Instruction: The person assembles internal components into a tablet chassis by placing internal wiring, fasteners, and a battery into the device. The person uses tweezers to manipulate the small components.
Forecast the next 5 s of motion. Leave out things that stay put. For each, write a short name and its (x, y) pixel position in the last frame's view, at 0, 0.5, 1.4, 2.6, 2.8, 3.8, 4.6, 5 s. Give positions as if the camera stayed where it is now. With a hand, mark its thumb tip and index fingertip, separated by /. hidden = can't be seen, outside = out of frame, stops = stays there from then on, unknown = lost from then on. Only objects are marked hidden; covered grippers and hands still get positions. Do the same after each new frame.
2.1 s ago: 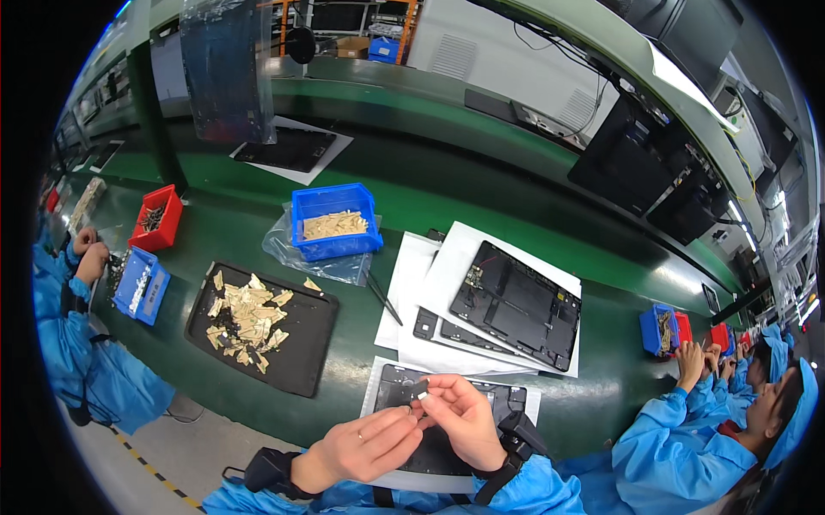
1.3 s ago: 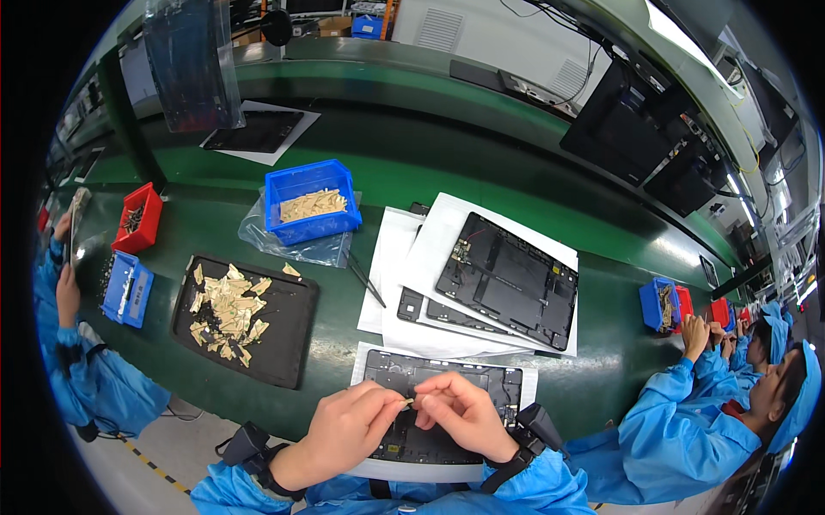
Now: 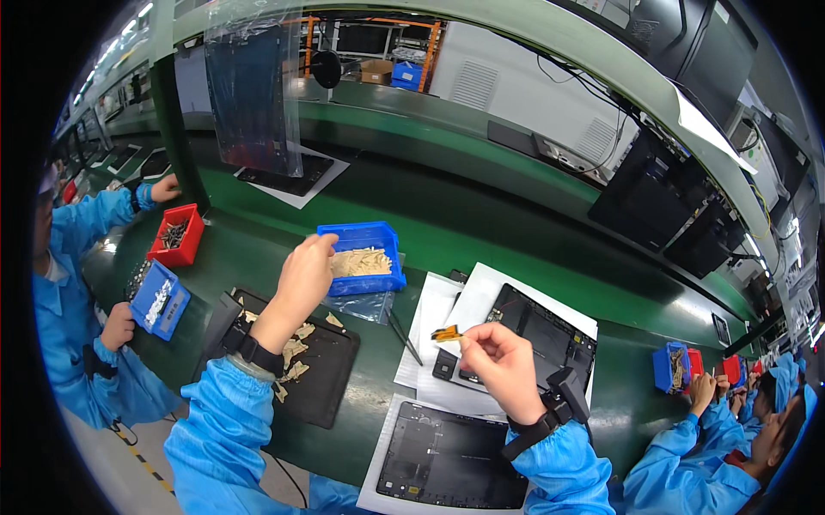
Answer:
small black and amber flex circuit: (446, 335) (418, 365) (334, 327) (441, 420) (435, 415) stops
left hand: (329, 248)/(334, 241) (411, 375)/(409, 360) (318, 340)/(321, 324) (421, 438)/(426, 428) (410, 431)/(416, 419) (411, 441)/(422, 421) stops
right hand: (463, 346)/(461, 343) (423, 367)/(423, 365) (409, 346)/(406, 352) (451, 425)/(456, 426) (448, 417)/(455, 420) stops

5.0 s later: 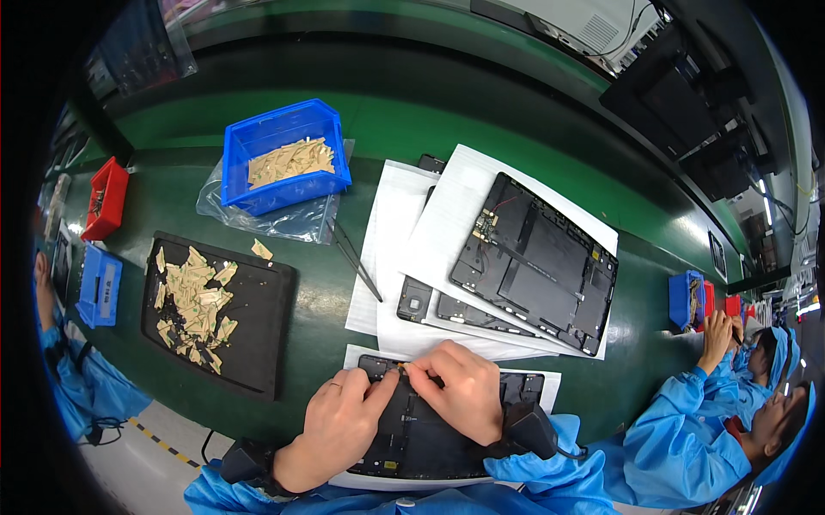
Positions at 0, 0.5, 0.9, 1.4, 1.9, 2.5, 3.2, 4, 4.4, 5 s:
black tablet chassis: (438, 431) (436, 432) (437, 433) (442, 425) (440, 422) (437, 429) (437, 429) (441, 451) (519, 424) (523, 88)
white foam sheet: (419, 484) (419, 484) (419, 484) (419, 484) (419, 484) (419, 484) (419, 484) (419, 484) (673, 384) (528, 160)
left hand: (375, 400)/(393, 377) (374, 401)/(394, 376) (369, 400)/(393, 376) (372, 401)/(406, 375) (378, 406)/(399, 371) (370, 403)/(386, 368) (387, 408)/(383, 401) (370, 376)/(369, 356) (275, 368)/(291, 328) (202, 319)/(199, 313)
right hand: (413, 371)/(427, 373) (415, 371)/(424, 373) (411, 374)/(421, 374) (431, 368)/(441, 352) (433, 366)/(439, 361) (413, 366)/(419, 361) (401, 366)/(413, 358) (416, 384)/(432, 363) (604, 406)/(593, 340) (644, 173)/(640, 175)

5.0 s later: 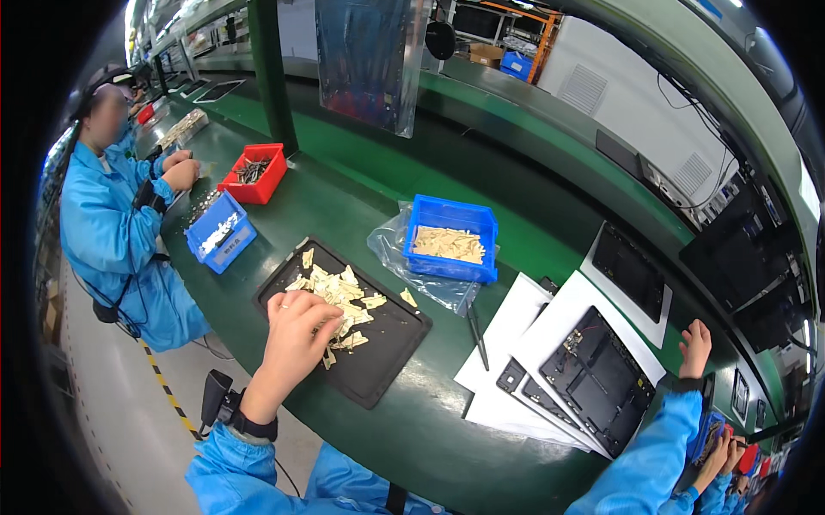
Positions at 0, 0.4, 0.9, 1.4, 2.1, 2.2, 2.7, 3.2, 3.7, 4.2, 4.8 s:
small black and amber flex circuit: hidden hidden (444, 407) (467, 428) (474, 430) (474, 430) (474, 427) (511, 377) (495, 343) (460, 363) (370, 295)
left hand: (334, 319)/(335, 314) (378, 302)/(370, 292) (422, 403)/(437, 391) (456, 433)/(466, 426) (453, 435)/(461, 426) (453, 435)/(463, 427) (452, 434)/(463, 424) (462, 315)/(457, 315) (476, 349)/(485, 333) (441, 374)/(453, 368) (360, 303)/(356, 281)
right hand: (696, 322)/(693, 323) (504, 460)/(502, 453) (453, 419)/(458, 401) (459, 443)/(459, 442) (479, 440)/(488, 425) (476, 444)/(483, 431) (471, 440)/(477, 431) (507, 382)/(512, 377) (498, 356)/(501, 352) (473, 376)/(458, 384) (468, 262)/(467, 262)

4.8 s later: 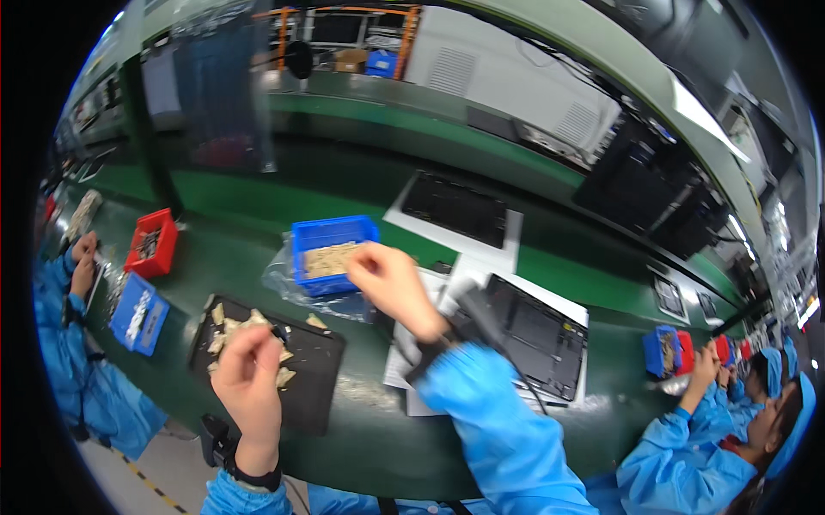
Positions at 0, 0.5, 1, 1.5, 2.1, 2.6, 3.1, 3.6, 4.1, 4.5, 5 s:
black tablet chassis: (531, 335) (531, 335) (518, 334) (516, 334) (522, 410) (444, 465) (448, 459) (442, 469) stops
white foam sheet: (462, 286) (462, 286) (456, 298) (450, 299) (602, 360) (533, 466) (534, 432) (534, 432) (529, 422) stops
small black and amber flex circuit: (280, 333) (430, 428) (486, 403) (487, 401) (401, 416) (430, 451) (439, 476) (442, 435) (439, 437) (415, 430) (409, 426)
left hand: (274, 343)/(263, 324) (423, 431)/(428, 420) (481, 404)/(485, 402) (481, 402)/(485, 400) (394, 425)/(398, 416) (420, 455)/(415, 428) (424, 483)/(424, 452) (413, 435)/(411, 422) (375, 435)/(376, 421) (399, 457)/(401, 443) (389, 456)/(393, 433)
right hand: (359, 274)/(359, 274) (562, 304)/(562, 295) (533, 300)/(535, 292) (524, 298)/(533, 287) (565, 432)/(559, 412) outside (450, 481)/(450, 472) (454, 438)/(452, 438) (453, 439)/(455, 438) (429, 432)/(434, 431) (423, 430)/(427, 428)

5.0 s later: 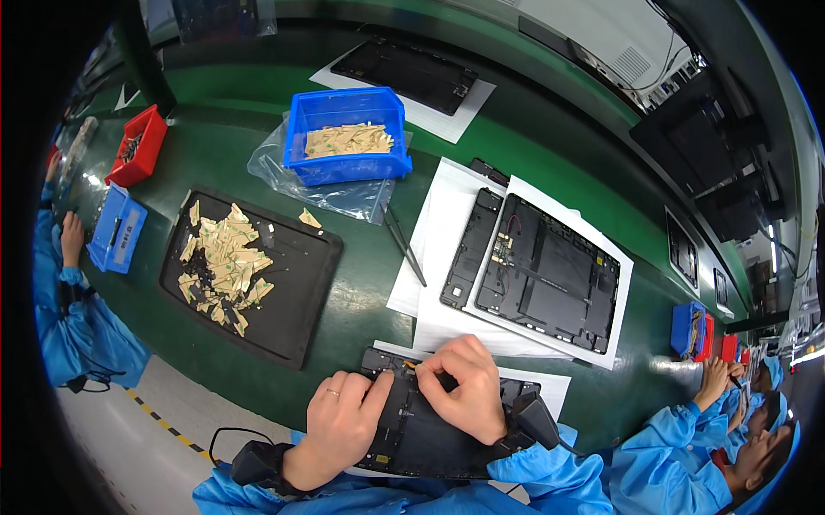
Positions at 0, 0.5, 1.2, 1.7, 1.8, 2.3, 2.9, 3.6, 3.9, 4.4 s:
left hand: (378, 403)/(386, 374) (378, 401)/(385, 373) (380, 395)/(390, 370) (378, 391)/(393, 371) (376, 389)/(394, 371) (373, 394)/(393, 369) (373, 390)/(416, 368) stops
right hand: (425, 373)/(430, 372) (423, 370)/(428, 369) (419, 372)/(427, 372) (415, 374)/(425, 374) (415, 375)/(425, 373) (427, 383)/(417, 369) (449, 379)/(435, 372) (449, 376)/(435, 371) (448, 370)/(435, 362) (449, 369)/(437, 363)

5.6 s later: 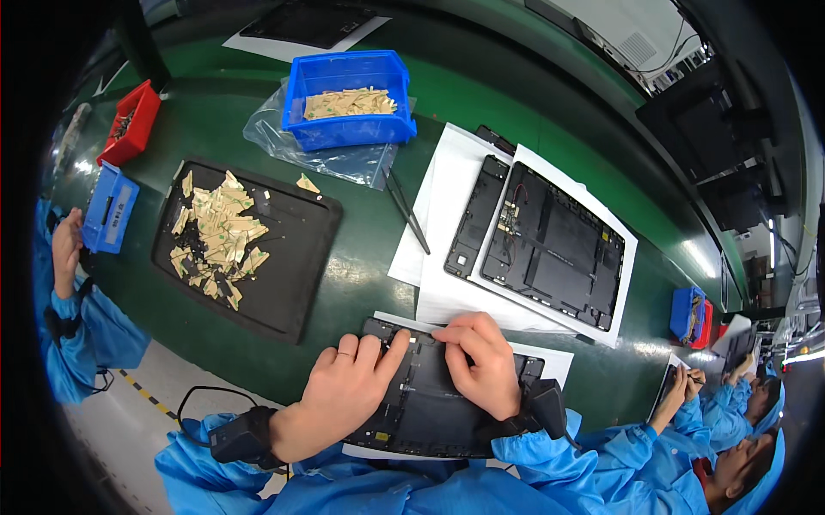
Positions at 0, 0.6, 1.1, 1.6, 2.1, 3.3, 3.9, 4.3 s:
black tablet chassis: (441, 397) (436, 398) (434, 399) (433, 396) (443, 397) (439, 399) (442, 396) (454, 414)
black tweezers: (409, 215) (409, 215) (409, 215) (409, 215) (392, 193) (430, 343) (379, 255) (379, 255)
left hand: (375, 372)/(398, 334) (378, 370)/(380, 350) (391, 378)/(386, 368) (388, 382)/(384, 378) (387, 383)/(388, 374) (389, 385)/(384, 379) (352, 376)/(343, 379) (361, 373)/(362, 356)
right hand: (453, 342)/(441, 335) (420, 338)/(420, 332) (412, 338)/(426, 333) (416, 284)/(429, 279) (411, 229)/(409, 208) (467, 374)/(444, 342) (453, 339)/(457, 325) (455, 348)/(455, 343)

